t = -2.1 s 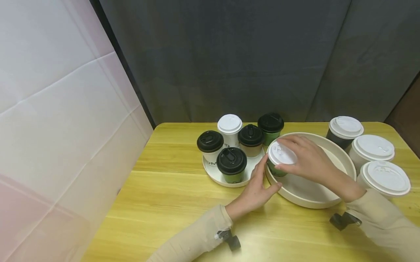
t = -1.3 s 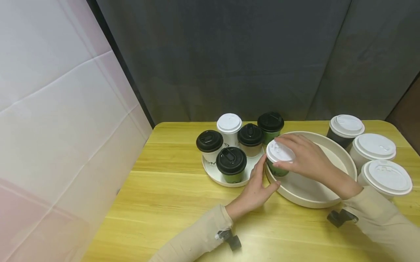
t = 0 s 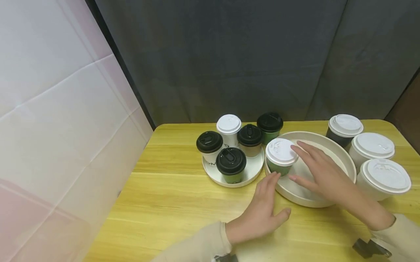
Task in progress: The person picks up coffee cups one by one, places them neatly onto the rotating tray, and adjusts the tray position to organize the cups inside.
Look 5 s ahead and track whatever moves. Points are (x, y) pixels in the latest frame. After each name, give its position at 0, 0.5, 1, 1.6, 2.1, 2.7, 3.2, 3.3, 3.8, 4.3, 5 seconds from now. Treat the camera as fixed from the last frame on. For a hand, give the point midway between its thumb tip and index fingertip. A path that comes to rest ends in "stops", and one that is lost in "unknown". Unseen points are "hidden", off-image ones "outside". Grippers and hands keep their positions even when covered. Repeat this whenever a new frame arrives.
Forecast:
green cup with white lid: (281, 156) (281, 156) (281, 156) (281, 156) (280, 152) (281, 147) (283, 143) (283, 142) stops
left hand: (274, 189) (295, 217) (299, 219) (297, 217) (289, 211) (278, 203) (272, 197) (271, 195) (266, 190) (263, 186) (267, 179)
right hand: (281, 162) (308, 194) (317, 204) (318, 206) (314, 204) (310, 203) (306, 201) (305, 201) (301, 201) (299, 202) (286, 184)

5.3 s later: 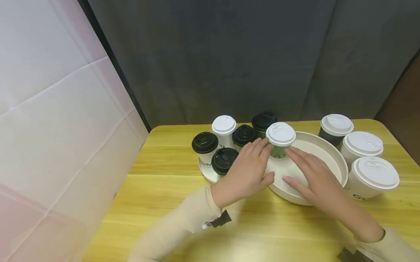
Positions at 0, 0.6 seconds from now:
left hand: (262, 158) (262, 130)
right hand: (275, 164) (265, 132)

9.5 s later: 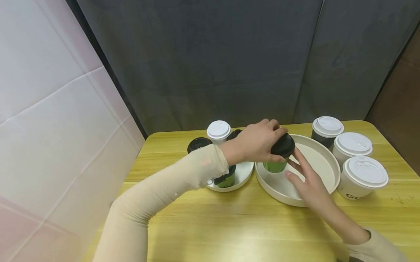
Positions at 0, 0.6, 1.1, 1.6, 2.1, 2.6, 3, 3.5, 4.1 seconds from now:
green cup with black lid: (279, 154) (278, 161) (277, 165) (276, 168) (275, 168) (276, 168) (273, 164) stops
left hand: (275, 146) (274, 153) (272, 159) (271, 162) (271, 163) (270, 163) (273, 161) (276, 183) (283, 209)
right hand: (279, 156) (276, 165) (274, 169) (273, 172) (272, 173) (273, 174) (281, 176) (292, 184) (300, 199)

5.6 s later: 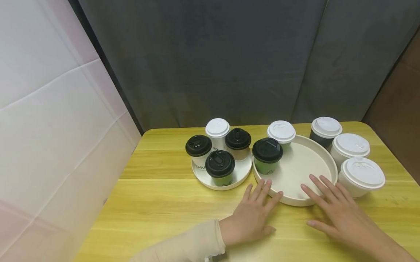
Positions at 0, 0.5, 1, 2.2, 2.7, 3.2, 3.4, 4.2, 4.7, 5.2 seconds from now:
green cup with white lid: (281, 135) (285, 136) (285, 136) (292, 136) stops
green cup with black lid: (267, 156) (266, 152) (267, 152) (268, 146) stops
left hand: (270, 210) (263, 203) (276, 211) (265, 207) (260, 204) (264, 202) (275, 204) (321, 189) (333, 188) (335, 189)

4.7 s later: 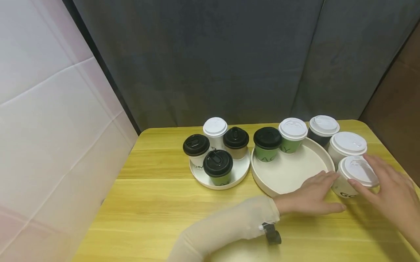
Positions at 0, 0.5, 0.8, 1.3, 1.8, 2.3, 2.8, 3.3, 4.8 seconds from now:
large white cup with white lid: (355, 176) (355, 176) (355, 176) (358, 177) (365, 176) (365, 175) (352, 170) (332, 167) (283, 166)
left hand: (331, 187) (333, 187) (334, 190) (337, 191) (342, 191) (340, 191) (327, 189) (312, 186) (268, 184)
right hand: (346, 164) (346, 167) (346, 167) (348, 168) (357, 166) (354, 162) (341, 158) (322, 159) (273, 162)

